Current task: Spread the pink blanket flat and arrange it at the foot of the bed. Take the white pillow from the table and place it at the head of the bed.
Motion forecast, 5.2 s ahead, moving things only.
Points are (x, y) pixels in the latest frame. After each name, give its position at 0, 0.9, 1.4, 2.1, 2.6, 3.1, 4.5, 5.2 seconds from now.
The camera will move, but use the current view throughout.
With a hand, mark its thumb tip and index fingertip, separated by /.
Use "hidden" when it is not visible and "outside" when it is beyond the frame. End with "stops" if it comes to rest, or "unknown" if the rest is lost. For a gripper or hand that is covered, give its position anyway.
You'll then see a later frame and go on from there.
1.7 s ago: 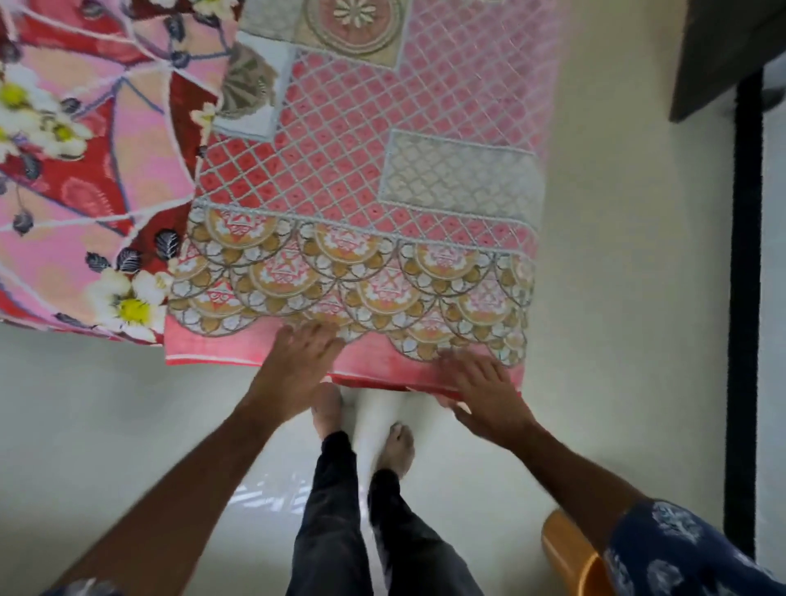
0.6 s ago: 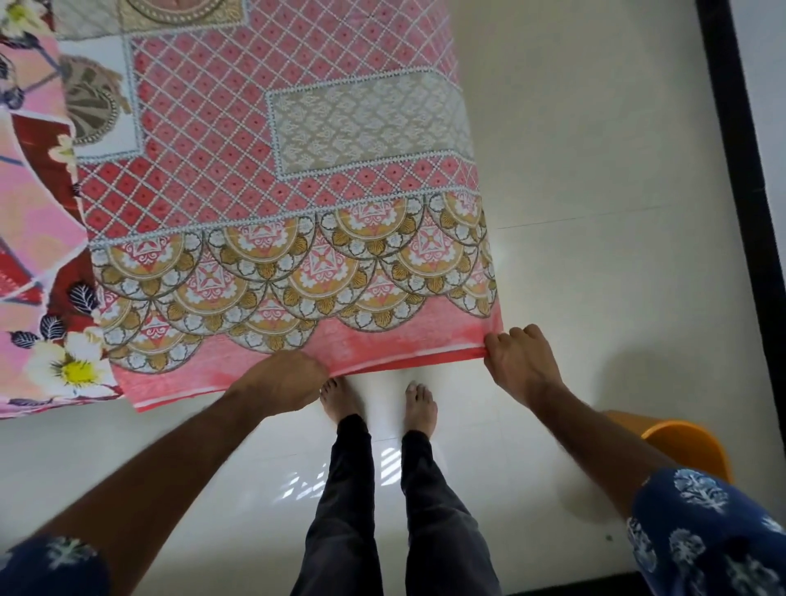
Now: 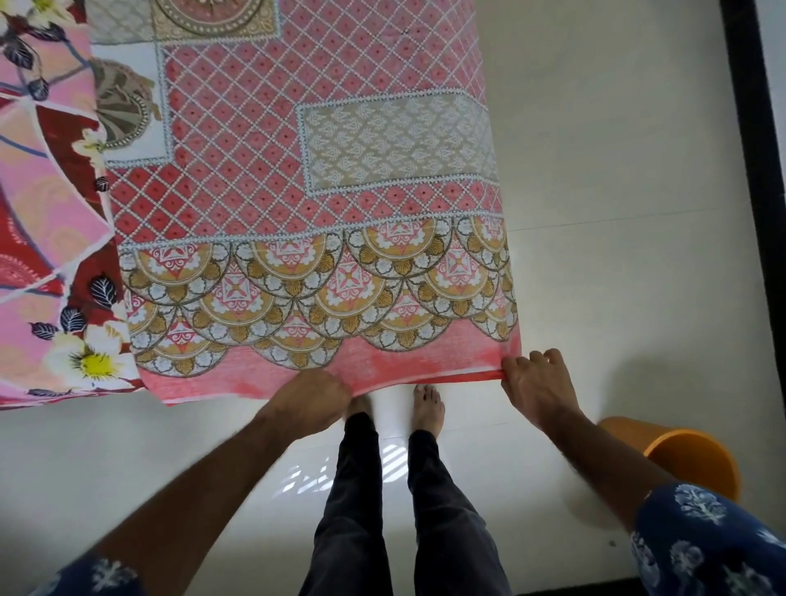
pink patterned blanket: (307, 166) (304, 165) (300, 170) (201, 168) (305, 160) stops
left hand: (327, 399)/(327, 403) (336, 315)/(332, 257) (341, 355)/(372, 323) (244, 322)/(229, 273) (257, 429)/(281, 406) outside unknown
right hand: (517, 383)/(524, 374) (447, 289)/(472, 252) (443, 275)/(449, 242) (345, 401)/(330, 344) (399, 407)/(380, 367) outside unknown

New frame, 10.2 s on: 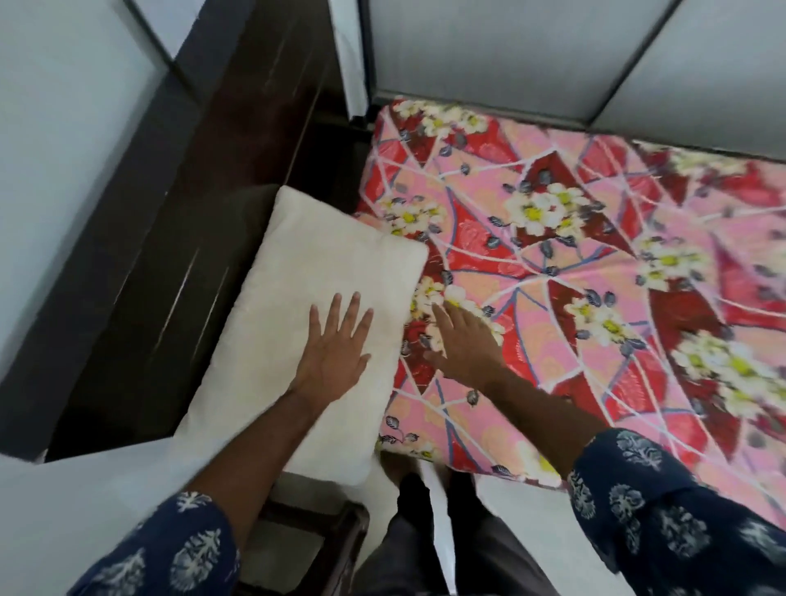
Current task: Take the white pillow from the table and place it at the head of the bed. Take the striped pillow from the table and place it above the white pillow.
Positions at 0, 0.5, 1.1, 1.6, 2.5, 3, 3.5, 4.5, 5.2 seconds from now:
white pillow: (313, 332) (308, 350) stops
left hand: (369, 354)/(366, 307) (669, 421)/(696, 358) outside unknown
right hand: (421, 347)/(438, 300) (713, 453)/(784, 397) outside unknown

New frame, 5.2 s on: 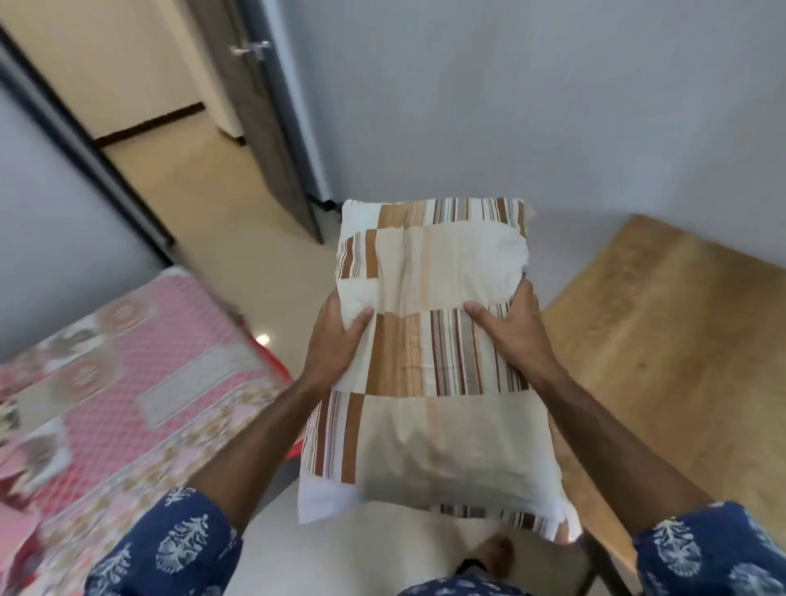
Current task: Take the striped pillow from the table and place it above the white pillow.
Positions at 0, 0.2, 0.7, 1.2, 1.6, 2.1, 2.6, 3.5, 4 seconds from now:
brown striped pillow: (430, 362) (284, 404) outside outside outside outside outside outside outside
left hand: (374, 306)/(357, 288) (193, 364)/(181, 344) outside outside unknown
right hand: (471, 304)/(509, 277) (304, 336)/(342, 287) outside outside outside outside outside outside outside

